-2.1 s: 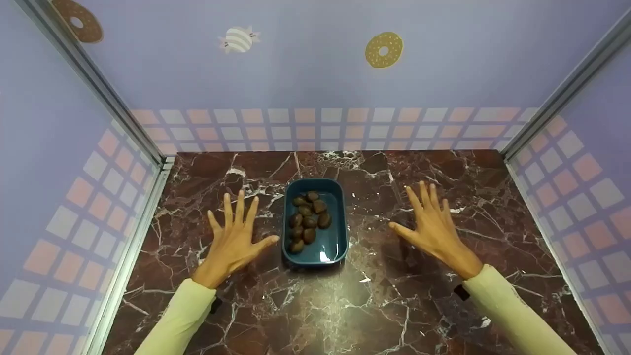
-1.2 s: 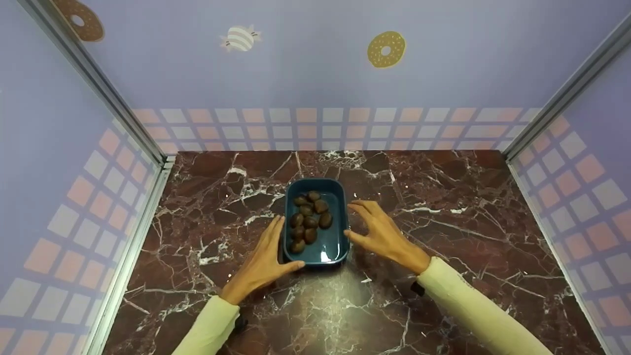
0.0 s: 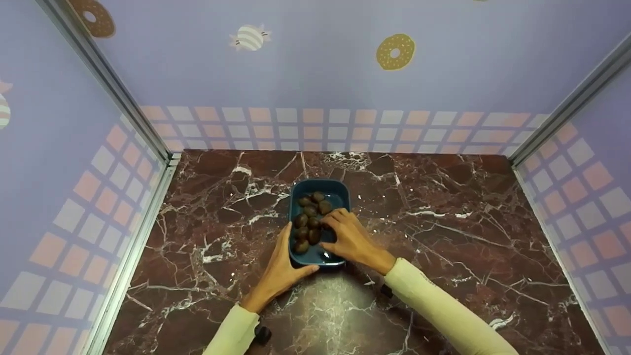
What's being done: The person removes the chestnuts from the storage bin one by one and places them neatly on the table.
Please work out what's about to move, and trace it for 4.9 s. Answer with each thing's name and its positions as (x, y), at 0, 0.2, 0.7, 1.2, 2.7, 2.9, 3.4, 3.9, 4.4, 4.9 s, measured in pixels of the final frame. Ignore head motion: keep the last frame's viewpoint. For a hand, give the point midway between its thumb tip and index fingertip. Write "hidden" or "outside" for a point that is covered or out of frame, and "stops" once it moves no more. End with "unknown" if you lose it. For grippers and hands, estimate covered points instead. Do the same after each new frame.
brown chestnut: (314, 236) (314, 236) (314, 236) (315, 236) (318, 234) (326, 230) (348, 222) (361, 221) (371, 223) (375, 220)
right hand: (316, 229) (313, 228) (312, 230) (313, 231) (315, 229) (323, 228) (342, 219) (355, 218) (366, 219) (371, 216)

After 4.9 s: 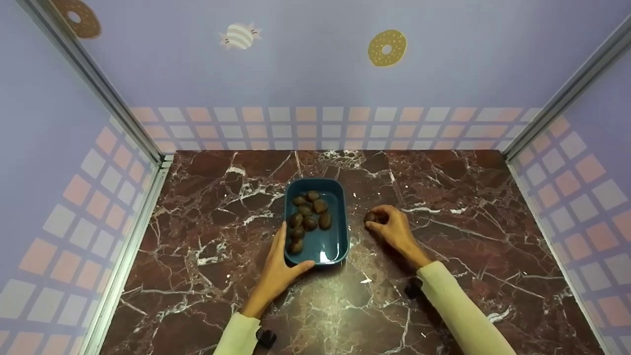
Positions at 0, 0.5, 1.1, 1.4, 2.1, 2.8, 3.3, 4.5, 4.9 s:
right hand: (366, 214) (370, 214) (370, 213) (365, 213) (346, 212) (326, 218) (322, 216) (321, 220) (330, 214)

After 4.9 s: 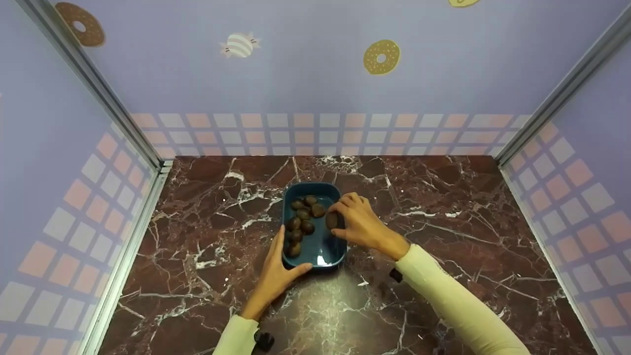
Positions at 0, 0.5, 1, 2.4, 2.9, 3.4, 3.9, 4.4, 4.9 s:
brown chestnut: (331, 221) (346, 218) (361, 220) (388, 224) stops
right hand: (327, 218) (340, 215) (357, 216) (383, 219) (376, 217) (350, 218) (325, 218) (310, 222) (305, 223)

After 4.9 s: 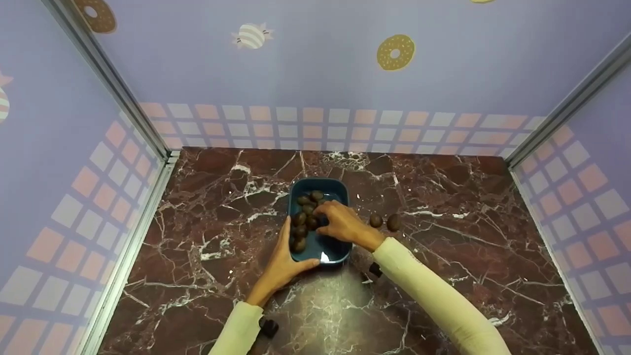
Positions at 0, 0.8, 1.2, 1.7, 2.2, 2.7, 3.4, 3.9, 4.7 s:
brown chestnut: (313, 223) (312, 224) (313, 223) (324, 225) (351, 220) (382, 214) (406, 220) (411, 224) (411, 224)
right hand: (311, 219) (308, 219) (309, 221) (320, 222) (345, 217) (379, 212) (403, 216) (408, 220) (408, 220)

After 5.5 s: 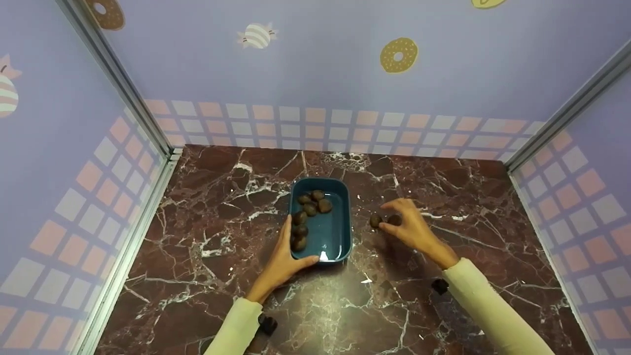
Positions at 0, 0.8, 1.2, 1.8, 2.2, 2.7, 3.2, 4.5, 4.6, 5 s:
brown chestnut: (300, 244) (300, 244) (300, 244) (300, 244) (300, 244) (300, 246) (302, 246) (337, 228) (341, 228) (352, 226)
right hand: (377, 213) (346, 222) (333, 226) (315, 231) (303, 234) (296, 243) (298, 245) (334, 226) (337, 226) (349, 224)

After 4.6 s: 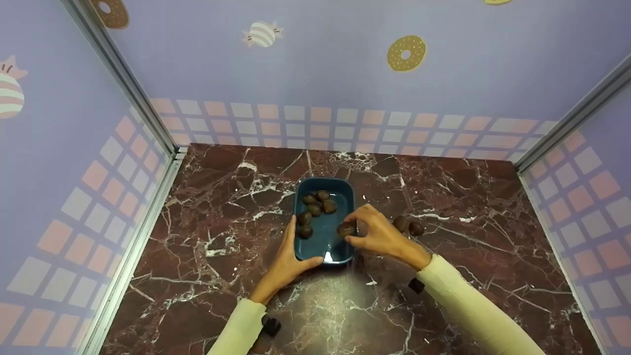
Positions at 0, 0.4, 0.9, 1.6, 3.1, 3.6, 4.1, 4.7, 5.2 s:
brown chestnut: (346, 229) (357, 227) (379, 226) (390, 240) (386, 241) (385, 242) (385, 242) hidden hidden
right hand: (342, 227) (354, 225) (376, 223) (386, 237) (384, 237) (387, 230) (374, 223) (352, 220) (336, 222)

